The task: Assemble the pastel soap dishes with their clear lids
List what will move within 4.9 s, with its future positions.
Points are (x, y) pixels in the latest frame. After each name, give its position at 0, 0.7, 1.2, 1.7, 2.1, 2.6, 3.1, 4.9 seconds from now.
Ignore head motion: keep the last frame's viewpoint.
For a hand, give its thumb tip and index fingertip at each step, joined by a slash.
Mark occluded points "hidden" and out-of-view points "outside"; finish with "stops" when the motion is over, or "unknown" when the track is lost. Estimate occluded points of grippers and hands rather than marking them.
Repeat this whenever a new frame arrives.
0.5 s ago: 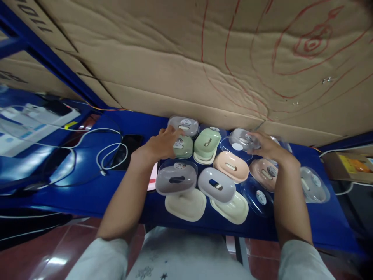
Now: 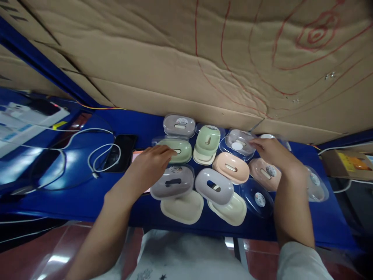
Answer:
green soap tray: (176, 151) (176, 152) (193, 156) (197, 150) (197, 150) (197, 150) (197, 150) hidden
clear lid with sticker: (169, 145) (171, 146) (173, 136) stops
lilac-gray soap tray: (214, 186) (214, 186) (214, 186) (214, 186) (214, 186) (214, 186) (231, 212) (204, 156)
gray soap tray with clear lid: (173, 181) (172, 196) (170, 203) (182, 192) (187, 186) (189, 187) (193, 180) hidden
cream soap dish base: (182, 207) (182, 207) (182, 207) (195, 212) (199, 206) (199, 208) (202, 196) hidden
cream soap dish base: (229, 208) (229, 208) (229, 208) (229, 208) (229, 208) (229, 208) (228, 231) (209, 185)
peach soap tray: (231, 167) (231, 167) (231, 167) (231, 167) (229, 167) (236, 153) (236, 160) (236, 160)
clear lid with sticker: (268, 171) (268, 171) (268, 171) (277, 173) (276, 168) stops
gray scalloped soap tray: (179, 126) (179, 126) (179, 126) (179, 126) (179, 126) (179, 126) (179, 126) (170, 128)
light gray soap tray: (241, 141) (242, 139) (251, 140) (251, 140) (251, 140) (251, 140) (251, 140) hidden
clear lid with sticker: (242, 135) (242, 134) (242, 130) (243, 126) stops
left hand: (170, 155)/(178, 154) (175, 161)/(179, 155) (176, 169)/(189, 159) (187, 211)/(194, 202) (196, 216)/(200, 200) (197, 218)/(200, 197) (199, 210)/(199, 192) (200, 161)/(195, 139)
right hand: (254, 144)/(247, 144) (248, 148)/(241, 142) (276, 139)/(273, 137) (278, 180)/(274, 165) (231, 185)/(225, 170) (242, 170)/(236, 159) (226, 239)/(225, 215) (183, 125)/(178, 117)

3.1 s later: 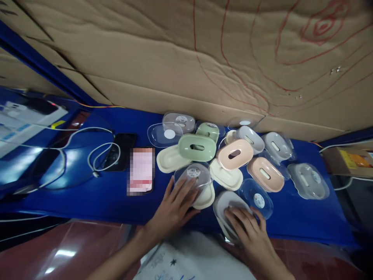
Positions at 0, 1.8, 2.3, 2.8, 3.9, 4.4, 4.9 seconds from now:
lilac-gray soap tray: (231, 212) (203, 155) (205, 159) (207, 160) (201, 152) (201, 153) (197, 153)
cream soap dish base: (228, 230) (209, 184) (209, 184) (209, 184) (209, 184) (209, 184) (210, 178)
peach soap tray: (265, 174) (265, 174) (265, 174) (265, 174) (268, 173) (271, 169) (245, 168)
gray scalloped soap tray: (178, 124) (170, 127) (172, 129) hidden (178, 120) stops
left hand: (199, 208)/(199, 191) (200, 160)/(194, 138) (202, 162)/(199, 140) (202, 162)/(198, 140) (197, 157)/(194, 140) (209, 175)/(213, 166) (223, 209)/(230, 200)
right hand: (226, 236)/(226, 214) (182, 124)/(176, 115) (177, 139)/(176, 133) unknown

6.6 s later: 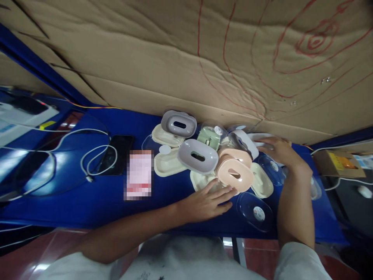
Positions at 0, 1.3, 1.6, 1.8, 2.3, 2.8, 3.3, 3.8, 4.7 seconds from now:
light gray soap tray: (314, 187) (314, 187) (314, 187) (314, 187) (314, 187) (314, 187) (297, 180) (287, 177) (282, 181)
clear lid with sticker: hidden (282, 152) (307, 156) (305, 156) (296, 155) stops
gray scalloped soap tray: hidden (277, 153) (277, 153) (277, 153) (276, 153) (272, 143) (265, 146) stops
right hand: (256, 145)/(254, 142) (279, 156)/(271, 148) (301, 149)/(300, 147) unknown

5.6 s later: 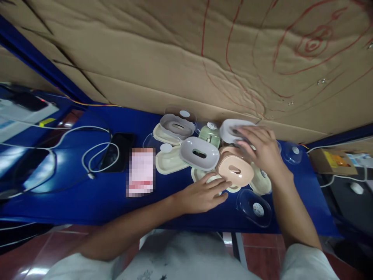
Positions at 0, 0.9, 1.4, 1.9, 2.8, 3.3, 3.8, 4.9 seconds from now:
clear lid with sticker: (159, 145) (159, 145) (159, 145) (159, 145) (150, 140) (193, 197) (192, 202) (299, 204)
lilac-gray soap tray: (199, 152) (198, 147) (189, 203) (197, 203) (195, 199) (191, 204) (192, 205) (298, 207)
cream soap dish base: (204, 176) (208, 182) (192, 220) hidden hidden hidden hidden hidden
light gray soap tray: (238, 131) (210, 130) stops
left hand: (222, 198)/(226, 195) (190, 166)/(195, 158) (176, 225)/(187, 218) (188, 223)/(194, 212) (152, 159)/(153, 155) (176, 220)/(171, 200) (187, 220)/(185, 200) (190, 174)/(193, 170)
right hand: (239, 142)/(236, 129) (212, 206)/(209, 194) (216, 229)/(203, 225) (211, 219)/(203, 211) (206, 215)/(204, 202) (211, 218)/(203, 201) (208, 214)/(198, 201) (282, 209)/(307, 206)

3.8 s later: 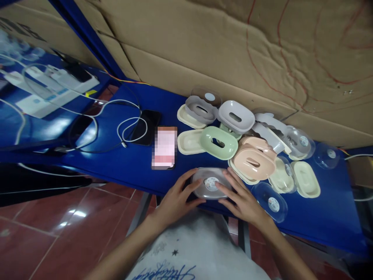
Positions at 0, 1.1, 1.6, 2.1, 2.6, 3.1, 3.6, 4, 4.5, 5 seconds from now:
green soap tray: (219, 142) (221, 146) (198, 140) (206, 163) (208, 177) (218, 188) (218, 189) (228, 197) (312, 218) (331, 232)
clear lid with sticker: (210, 184) (326, 211) (350, 223) (346, 211) stops
cream soap dish base: (192, 142) (192, 143) (196, 147) (206, 168) (208, 181) (218, 188) hidden hidden hidden hidden
lilac-gray soap tray: (210, 186) (324, 213) (348, 225) (343, 213) stops
peach soap tray: (255, 163) (255, 163) (255, 163) (255, 163) (255, 163) (255, 163) (255, 163) (255, 163) (250, 163) (243, 169)
clear lid with sticker: (270, 202) (270, 202) (270, 202) (270, 202) (270, 202) (251, 200) (220, 189) (230, 198) (314, 218) (331, 229)
left hand: (203, 199)/(203, 181) (210, 157)/(213, 155) (199, 153)/(202, 147) (201, 175)/(208, 171) (198, 193)/(211, 188) (202, 199)/(208, 196) (202, 200)/(210, 185) (207, 205)/(216, 188) (234, 188)/(247, 177) (226, 187)/(235, 175)
right hand: (222, 199)/(215, 184) (301, 211)/(334, 215) (315, 218)/(368, 230) (337, 233)/(372, 230) (221, 198)/(214, 184) (248, 215)/(253, 200) (215, 203)/(212, 193) (224, 210)/(224, 203) (299, 219)/(319, 219) (298, 179)/(307, 172)

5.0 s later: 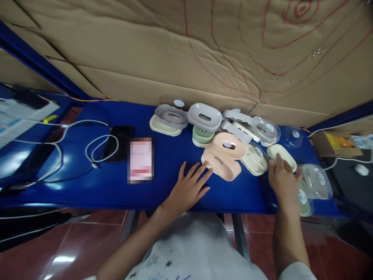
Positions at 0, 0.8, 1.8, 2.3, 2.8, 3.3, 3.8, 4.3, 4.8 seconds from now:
green soap tray: (303, 202) (291, 193) (279, 165) stops
peach soap tray: (229, 145) (229, 145) (210, 156) (207, 157) stops
peach soap tray: (221, 163) (205, 166) (167, 171) (169, 183) (186, 181) (187, 181) (203, 188) (204, 191) (206, 192)
cream soap dish base: hidden hidden (199, 176) (190, 165) (186, 184) (186, 182) (203, 189) hidden hidden
clear lid with sticker: (303, 199) (292, 192) (281, 164) stops
clear lid with sticker: (256, 158) (256, 158) (256, 158) (256, 158) (256, 158) (256, 158) (236, 181) (191, 189) (195, 190)
cream soap dish base: (282, 158) (255, 160) stops
left hand: (208, 185)/(214, 171) (198, 184)/(204, 171) (161, 190)/(164, 183) (161, 201)/(165, 195) (182, 197)/(186, 192) (178, 198)/(184, 190) (194, 201)/(197, 183) (192, 203)/(193, 180) (193, 204)/(197, 182)
right hand: (271, 162)/(277, 154) (285, 195)/(295, 186) (210, 176)/(199, 168) (202, 190)/(191, 183) (206, 193)/(202, 173) (207, 193)/(199, 185) (245, 201)/(249, 185) (214, 207)/(204, 199) (216, 208)/(211, 197)

